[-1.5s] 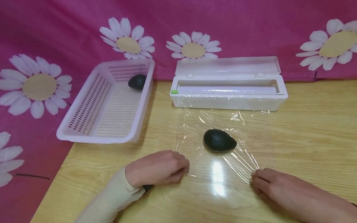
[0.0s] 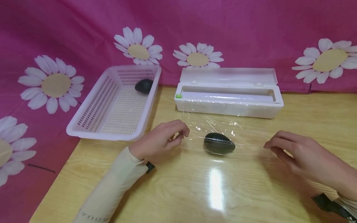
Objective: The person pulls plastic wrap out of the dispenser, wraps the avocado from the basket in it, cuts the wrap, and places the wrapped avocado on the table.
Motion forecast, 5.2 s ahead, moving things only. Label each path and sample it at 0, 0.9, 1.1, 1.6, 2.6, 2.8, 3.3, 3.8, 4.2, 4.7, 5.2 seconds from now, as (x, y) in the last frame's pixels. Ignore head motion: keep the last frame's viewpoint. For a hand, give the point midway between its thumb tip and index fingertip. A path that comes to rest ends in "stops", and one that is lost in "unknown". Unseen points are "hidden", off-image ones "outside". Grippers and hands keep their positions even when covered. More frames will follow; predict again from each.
dark green avocado: (219, 144) (219, 144) (219, 144) (219, 144) (224, 141) (224, 141) (223, 139) (226, 138) (230, 136) stops
left hand: (186, 136) (197, 126) (199, 128) (206, 137) (206, 137) (206, 137) (207, 135) (206, 136) (215, 130) stops
right hand: (264, 149) (253, 136) (250, 139) (242, 150) (238, 138) (232, 137) (227, 144) (227, 141) stops

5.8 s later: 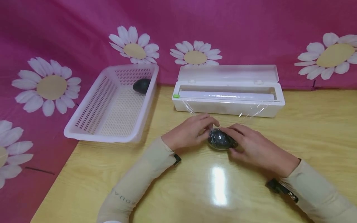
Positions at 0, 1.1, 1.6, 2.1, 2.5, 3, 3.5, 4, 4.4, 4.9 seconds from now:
dark green avocado: (222, 139) (223, 136) (222, 135) (223, 137) (224, 139) (225, 141) (223, 140) (223, 133) stops
left hand: (215, 129) (218, 136) (219, 133) (220, 138) (221, 138) (222, 140) (220, 140) (221, 133) (222, 129) (221, 130)
right hand: (225, 139) (226, 137) (227, 134) (227, 137) (228, 140) (227, 141) (225, 138) (229, 132) (231, 130) (228, 132)

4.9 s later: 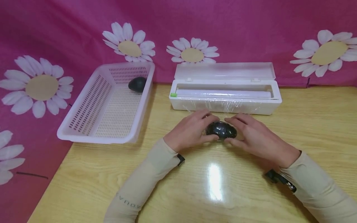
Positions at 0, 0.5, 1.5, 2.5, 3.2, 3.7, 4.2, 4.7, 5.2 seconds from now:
dark green avocado: (221, 131) (221, 132) (221, 136) (221, 139) stops
left hand: (219, 129) (216, 129) (198, 107) (178, 100) (177, 104) stops
right hand: (226, 130) (225, 131) (222, 133) (205, 106) (173, 100) (178, 98) (184, 98) (197, 99) (213, 101)

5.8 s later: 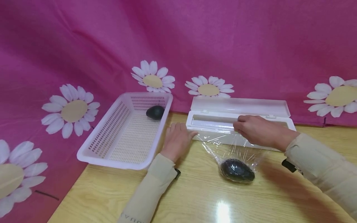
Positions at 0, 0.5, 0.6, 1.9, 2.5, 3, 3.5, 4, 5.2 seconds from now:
dark green avocado: (238, 170) (238, 170) (238, 170) (238, 170) (238, 170) (238, 170) (235, 184) (237, 178) (237, 176)
left hand: (192, 132) (193, 132) (192, 131) (192, 131) (192, 131) (191, 132) (195, 138) (205, 149) (227, 165)
right hand: (237, 132) (254, 133) (255, 133) (281, 134) (290, 135) (278, 150) (248, 175) (245, 174) (250, 168)

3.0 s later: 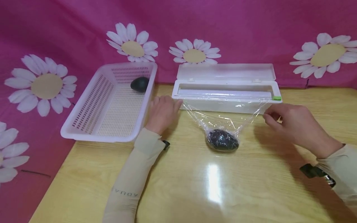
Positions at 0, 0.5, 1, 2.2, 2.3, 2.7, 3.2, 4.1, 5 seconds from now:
dark green avocado: (223, 141) (221, 152) (223, 146) (223, 144) (224, 144) (222, 142) (221, 141) (221, 138) (220, 135)
sheet of clear plastic wrap: (223, 123) (221, 133) (221, 130) (223, 131) (223, 131) (221, 131) (220, 133) stops
left hand: (178, 105) (182, 111) (192, 121) (213, 135) (213, 135) (212, 133) (210, 132) (210, 138) (211, 132)
right hand: (262, 116) (233, 142) (230, 141) (235, 136) (235, 135) (236, 139) (234, 137) (231, 141) (230, 130)

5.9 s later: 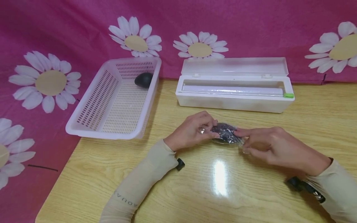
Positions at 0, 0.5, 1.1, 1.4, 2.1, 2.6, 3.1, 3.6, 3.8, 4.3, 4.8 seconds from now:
left hand: (213, 133) (220, 131) (216, 131) (207, 127) (218, 143) (225, 131) (226, 128) (226, 130) (227, 132) (229, 138) (228, 135)
right hand: (241, 149) (240, 143) (229, 133) (230, 132) (231, 131) (231, 131) (232, 132) (231, 134) (230, 136) (234, 144) (232, 139)

